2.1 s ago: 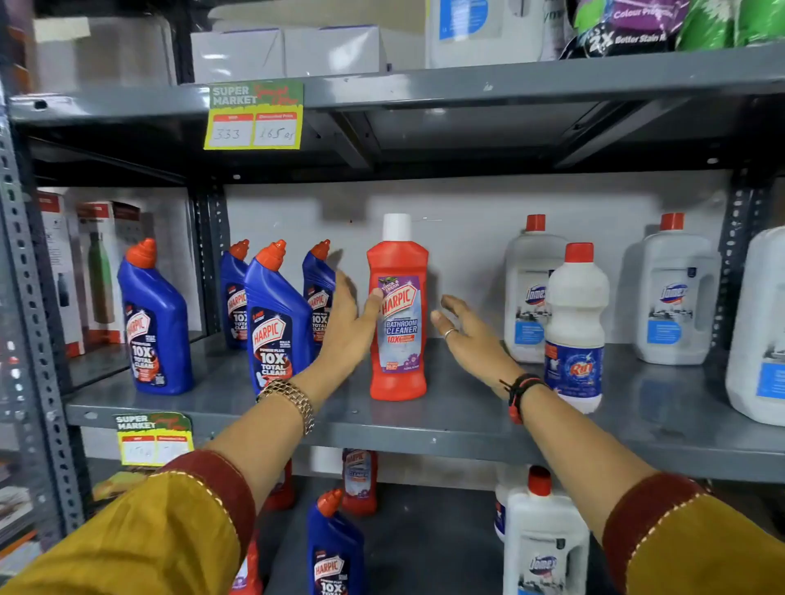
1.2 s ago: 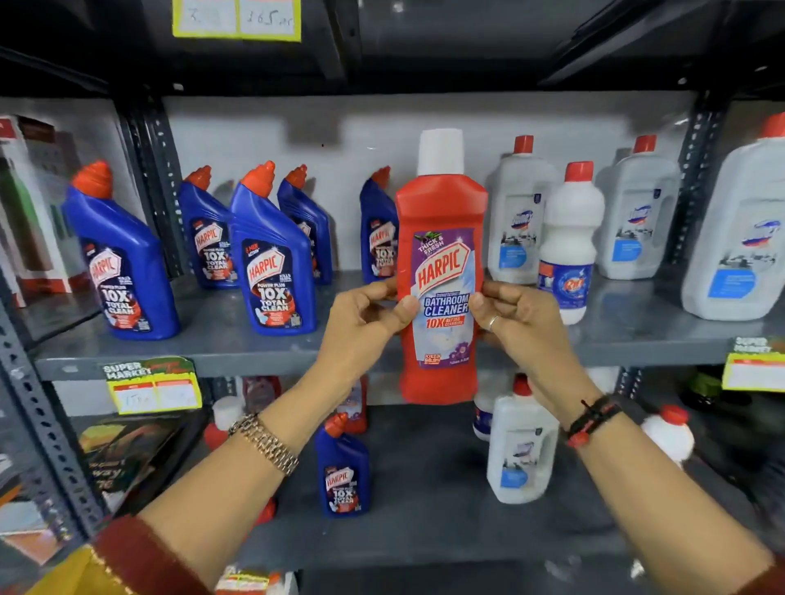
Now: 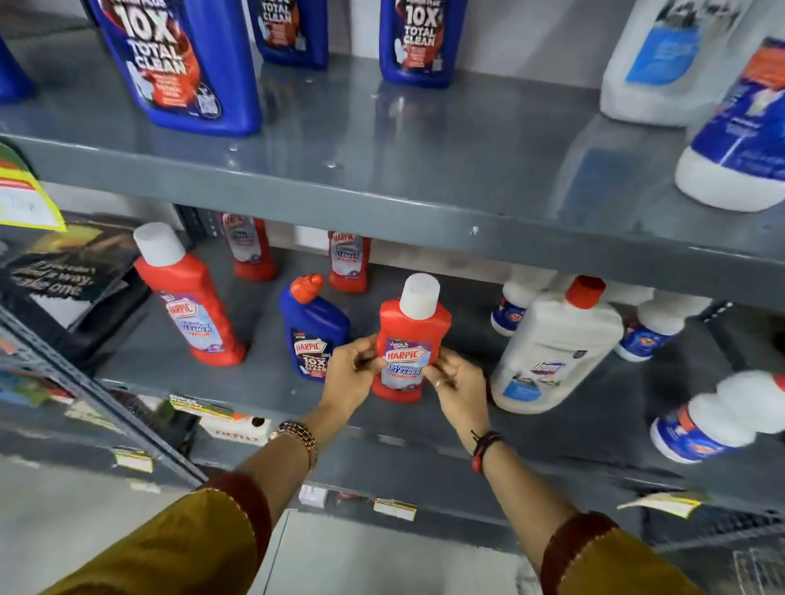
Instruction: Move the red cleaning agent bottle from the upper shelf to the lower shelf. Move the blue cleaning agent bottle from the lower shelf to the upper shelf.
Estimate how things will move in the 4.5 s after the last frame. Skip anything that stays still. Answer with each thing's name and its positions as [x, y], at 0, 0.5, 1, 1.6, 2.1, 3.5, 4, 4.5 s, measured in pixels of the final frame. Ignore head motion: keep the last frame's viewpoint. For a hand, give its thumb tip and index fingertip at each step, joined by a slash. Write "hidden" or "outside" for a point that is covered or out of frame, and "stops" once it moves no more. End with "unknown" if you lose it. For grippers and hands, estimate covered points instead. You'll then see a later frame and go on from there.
blue Harpic bottle with orange cap: [314, 331] [314, 331] [314, 331] [306, 365] [367, 216] outside outside outside
left hand: [381, 360]/[389, 337] [343, 373]/[347, 358] [288, 358]/[291, 334] [290, 393]/[295, 362] [321, 290]/[324, 220] outside [178, 43]/[192, 22] [106, 25]/outside
right hand: [424, 367]/[423, 346] [442, 385]/[441, 376] [344, 386]/[354, 351] [315, 404]/[326, 375] [397, 321]/[395, 265] [392, 140]/[436, 68] [401, 144]/[433, 80] [393, 142]/[444, 63]

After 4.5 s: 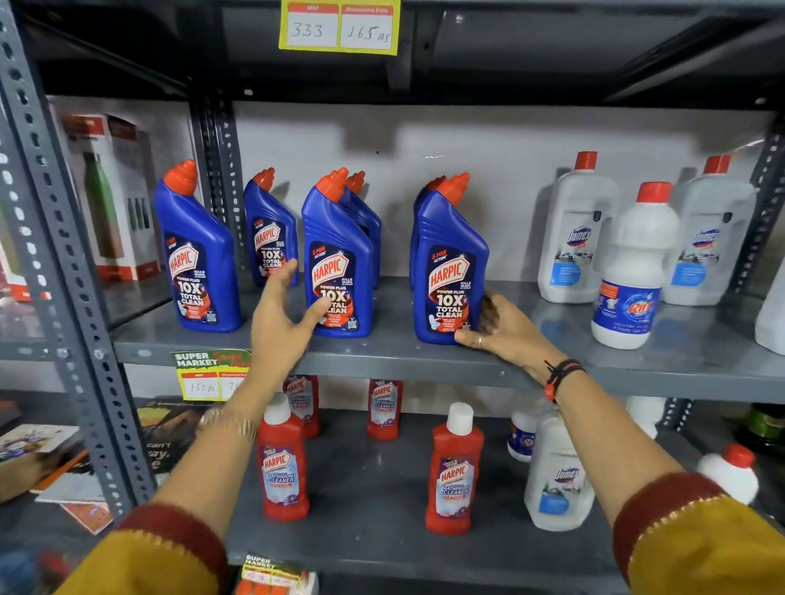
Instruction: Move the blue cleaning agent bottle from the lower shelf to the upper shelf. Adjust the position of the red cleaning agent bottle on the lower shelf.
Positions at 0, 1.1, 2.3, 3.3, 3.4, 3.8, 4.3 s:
red Harpic bottle with white cap: [454, 472] [451, 469] [380, 459] [375, 458] stops
blue Harpic bottle with orange cap: [448, 266] [446, 309] stops
left hand: [326, 300]/[299, 266] [288, 516]/[282, 490] [289, 514]/[284, 492] [285, 517]/[284, 490] [285, 518]/[283, 492] [283, 527]/[268, 523] [454, 547]/[460, 532]
right hand: [452, 334]/[465, 296] [425, 530]/[437, 504] [367, 519]/[381, 497] [370, 517]/[382, 495] [369, 517]/[382, 494] [415, 534]/[419, 512] [601, 541]/[600, 520]

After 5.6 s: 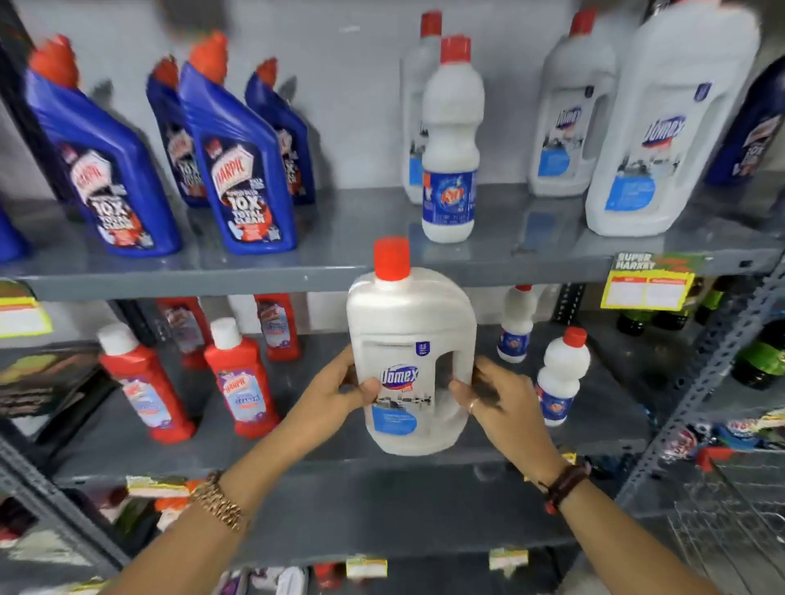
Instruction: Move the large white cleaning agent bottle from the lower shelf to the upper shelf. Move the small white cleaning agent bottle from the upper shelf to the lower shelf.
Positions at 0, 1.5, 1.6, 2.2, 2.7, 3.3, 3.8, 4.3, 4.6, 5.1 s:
large white Domex bottle: [411, 356] [357, 125] [360, 193] stops
small white Rin bottle with red cap: [450, 144] [451, 144] [450, 146] [479, 170] [448, 377] [424, 375] [423, 377] [425, 379] [425, 381] [425, 386]
left hand: [385, 376]/[389, 348] [334, 230]/[320, 199] [325, 253]/[318, 230] [324, 265]/[320, 251] stops
right hand: [450, 381]/[447, 372] [446, 186]/[471, 142] [433, 195]/[476, 149] [431, 263]/[466, 221] [414, 419]/[443, 380] [403, 414]/[429, 386] [408, 423]/[428, 396] [411, 426]/[432, 399] [411, 427]/[432, 401] [471, 416]/[475, 386]

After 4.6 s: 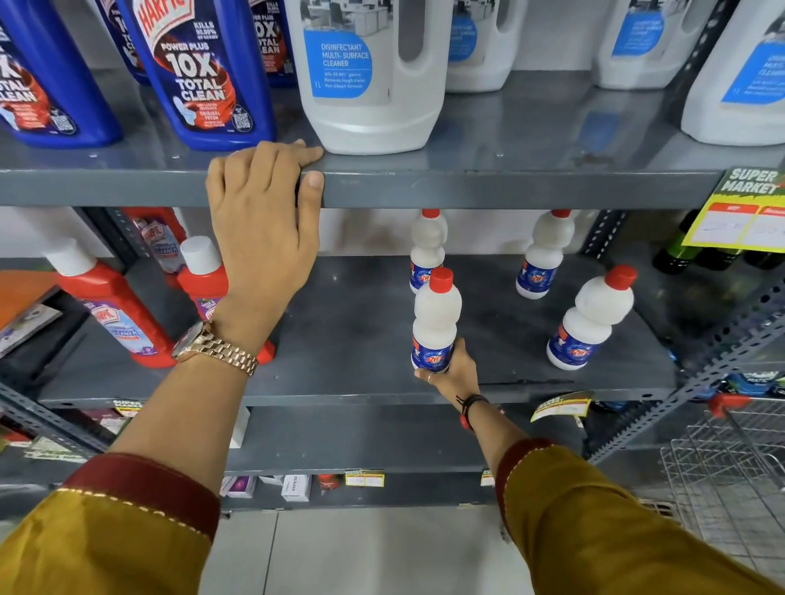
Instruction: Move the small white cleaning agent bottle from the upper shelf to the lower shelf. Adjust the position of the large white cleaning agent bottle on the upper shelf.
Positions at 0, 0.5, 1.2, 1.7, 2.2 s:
large white Domex bottle: [370, 58] [370, 58] outside outside outside
left hand: [304, 165]/[306, 151] [307, 167]/[306, 150] [323, 88]/[311, 76] [381, 93]/[375, 83] [472, 92]/[460, 79]
right hand: [416, 369]/[442, 342] [486, 364]/[494, 331] [448, 88]/[447, 68] [463, 50]/[450, 48] [563, 44]/[549, 41]

